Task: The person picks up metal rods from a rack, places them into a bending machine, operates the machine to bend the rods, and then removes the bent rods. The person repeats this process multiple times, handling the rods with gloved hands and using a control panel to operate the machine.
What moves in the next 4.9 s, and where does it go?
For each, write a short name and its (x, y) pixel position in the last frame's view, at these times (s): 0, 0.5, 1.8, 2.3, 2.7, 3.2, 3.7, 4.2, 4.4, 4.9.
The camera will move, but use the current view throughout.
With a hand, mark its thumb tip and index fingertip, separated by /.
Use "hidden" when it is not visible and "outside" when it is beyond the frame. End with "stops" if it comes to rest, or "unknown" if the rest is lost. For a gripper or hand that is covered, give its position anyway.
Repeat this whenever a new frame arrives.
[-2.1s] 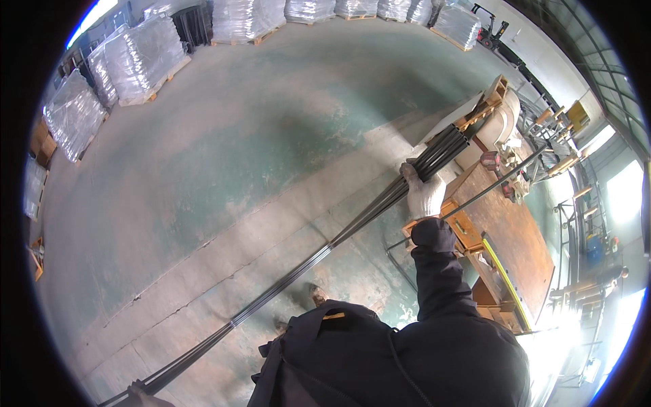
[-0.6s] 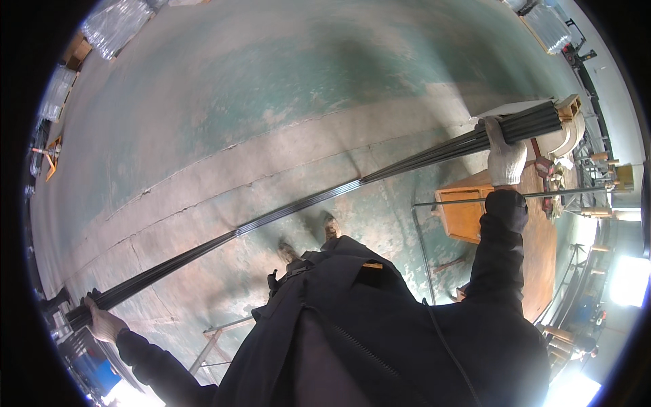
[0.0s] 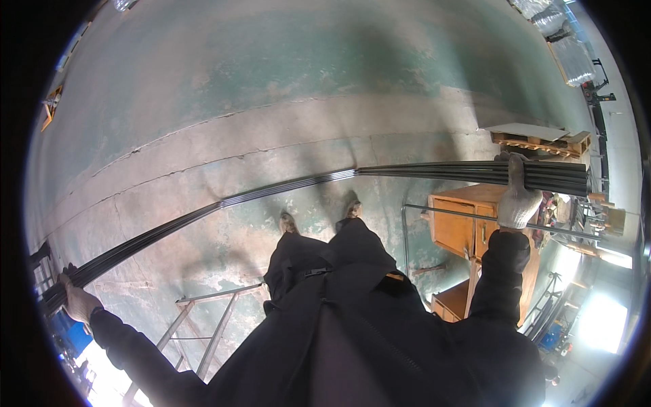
bundle of bent dark metal rods: (289, 185) (282, 197) (325, 203) (308, 218) (301, 224) (301, 222) (229, 253) (228, 251) (228, 248) (229, 244)
left hand: (62, 276)/(67, 278) (65, 276)/(66, 270) (70, 271)/(67, 271) (69, 258)/(67, 259) (72, 256)/(70, 258) (73, 258)/(69, 250) (76, 260)/(73, 259) stops
right hand: (514, 159)/(509, 156) (516, 155)/(511, 152) (502, 157)/(497, 158) (503, 148)/(499, 147) (503, 144)/(498, 143) (497, 143)/(495, 142) (499, 137)/(497, 131) stops

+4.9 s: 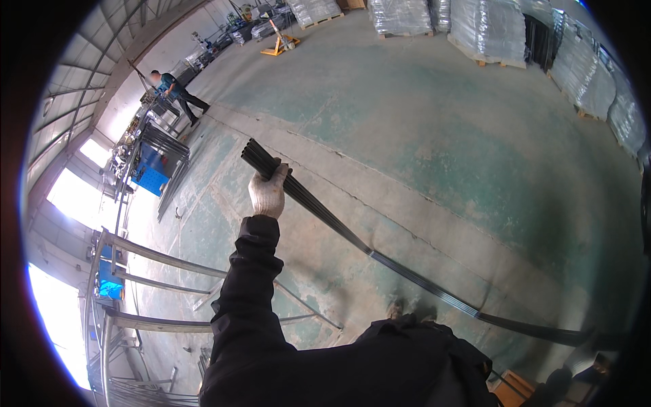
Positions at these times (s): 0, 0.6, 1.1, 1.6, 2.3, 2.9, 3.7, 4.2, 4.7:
bundle of bent dark metal rods: (424, 284) (425, 282) (430, 279) (439, 278) (472, 292) (552, 147) (403, 138) (414, 239) (363, 394)
left hand: (283, 166)/(280, 162) (283, 166)/(280, 163) (279, 166)/(277, 161) (276, 165)/(273, 161) (284, 178)/(282, 180) (514, 286)/(512, 251) (496, 157)/(491, 182) (524, 285)/(523, 291) outside
right hand: (592, 335)/(597, 331) (594, 334)/(597, 331) (598, 334)/(599, 333) (599, 334)/(598, 331) (592, 321)/(586, 329) (526, 184)/(541, 192) (520, 261)/(523, 255) (598, 242)/(596, 226) (598, 287)/(608, 279)

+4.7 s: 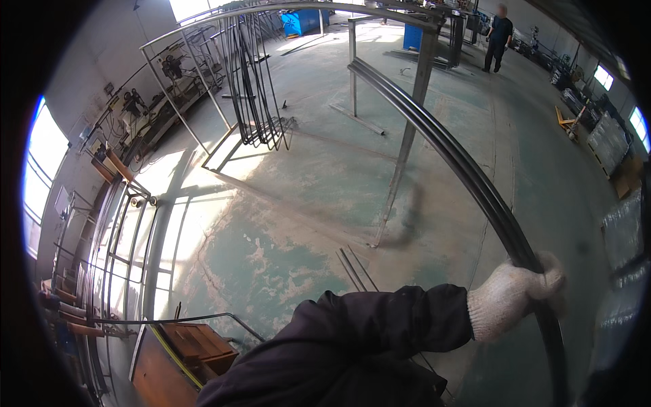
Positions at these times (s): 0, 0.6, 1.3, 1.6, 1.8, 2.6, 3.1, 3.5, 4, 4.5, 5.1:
bundle of bent dark metal rods: (514, 242) (217, 197) (141, 138) (135, 129) (130, 125) (138, 105) (147, 88) (154, 76) (175, 54) (199, 35) (225, 21)
left hand: (560, 273)/(554, 280) (248, 182)/(260, 188) (147, 128)/(150, 133) (140, 121)/(141, 124) (135, 119)/(136, 121) (138, 96)/(138, 97) (157, 82)/(156, 83) (167, 68)/(165, 69) (188, 47)/(187, 48) (212, 28)/(211, 30) (234, 19)/(232, 19)
right hand: (560, 389)/(568, 390) (402, 291)/(407, 283) (230, 211)/(236, 210) (198, 178)/(201, 179) (180, 162)/(183, 163) (143, 124)/(147, 124) (141, 110)/(143, 111) (141, 100)/(142, 100) (163, 78)/(166, 78) (189, 58)/(191, 59) (234, 36)/(236, 36)

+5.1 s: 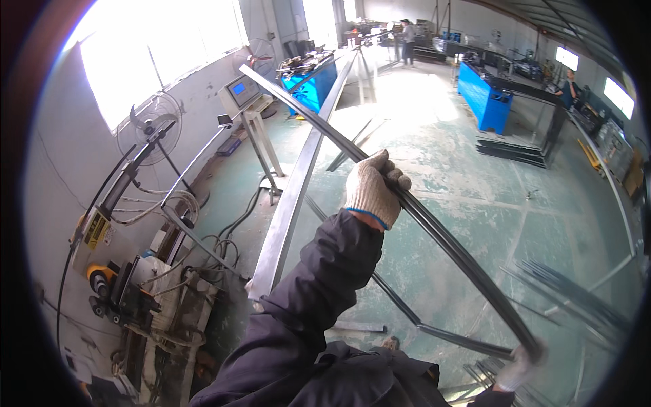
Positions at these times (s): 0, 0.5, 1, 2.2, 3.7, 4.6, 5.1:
bundle of bent dark metal rods: (427, 222) (392, 170) (350, 145) (367, 163) stops
left hand: (381, 151)/(381, 159) (329, 128)/(334, 132) (310, 134)/(315, 133) (376, 311)/(376, 311) (126, 270)/(122, 269) stops
right hand: (526, 347)/(530, 341) (512, 177)/(517, 169) (396, 103)/(397, 102) (295, 161)/(293, 160) (156, 200)/(161, 197) (89, 219)/(89, 217) (156, 193)/(159, 195)

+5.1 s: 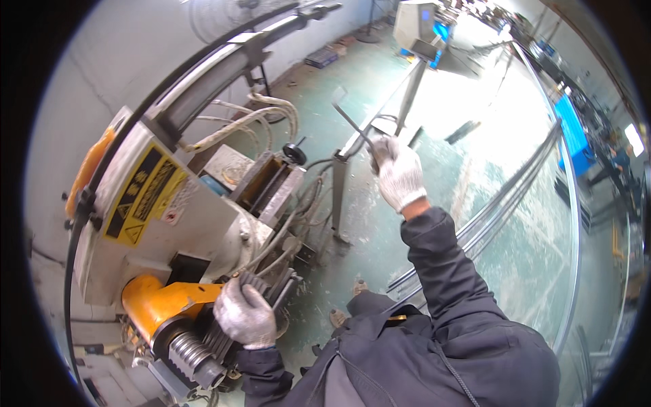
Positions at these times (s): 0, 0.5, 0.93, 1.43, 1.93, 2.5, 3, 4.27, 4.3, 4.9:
L-shaped metal hex key: (354, 124) (435, 227) (474, 255) (480, 262) (468, 264) (495, 117) (436, 45) hidden hidden hidden
left hand: (245, 287)/(235, 282) (304, 248)/(301, 236) (395, 198)/(396, 189) (430, 134)/(427, 134) (417, 70)/(416, 75) (409, 53)/(410, 64) (418, 46)/(410, 60) (430, 60)/(415, 62) stops
right hand: (376, 146)/(372, 149) (448, 239)/(449, 244) (487, 270)/(488, 273) (482, 280)/(484, 281) (468, 281)/(468, 275) (496, 117)/(493, 123) (442, 48)/(434, 42) (412, 61)/(413, 66) stops

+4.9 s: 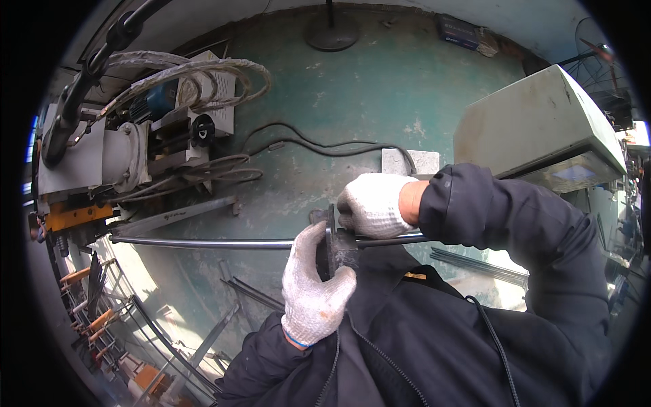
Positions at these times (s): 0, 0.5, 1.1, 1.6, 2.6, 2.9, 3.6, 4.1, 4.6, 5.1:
L-shaped metal hex key: hidden (358, 214) (360, 212) (357, 210) (353, 208) (351, 209) stops
left hand: (343, 271)/(324, 229) (340, 270)/(329, 228) (335, 272)/(328, 233) (335, 271)/(329, 232) (335, 271)/(329, 232) (333, 273)/(329, 234) (333, 278)/(333, 244) (331, 274)/(325, 233) (337, 276)/(331, 244) (333, 276)/(327, 236)
right hand: (350, 224)/(355, 217) (390, 225)/(390, 217) (371, 223)/(381, 216) (363, 217)/(373, 210) (351, 217)/(358, 210) (350, 214)/(359, 208) (348, 212)/(357, 205) (339, 211)/(351, 202) stops

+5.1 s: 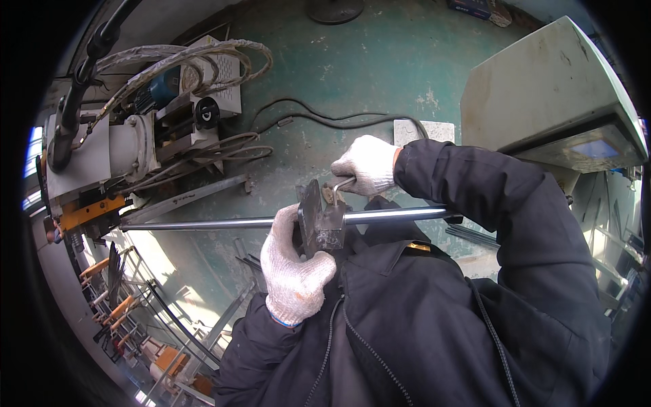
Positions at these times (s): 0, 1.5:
L-shaped metal hex key: (346, 182) (365, 189)
right hand: (336, 187)/(348, 177) (401, 195)/(410, 188)

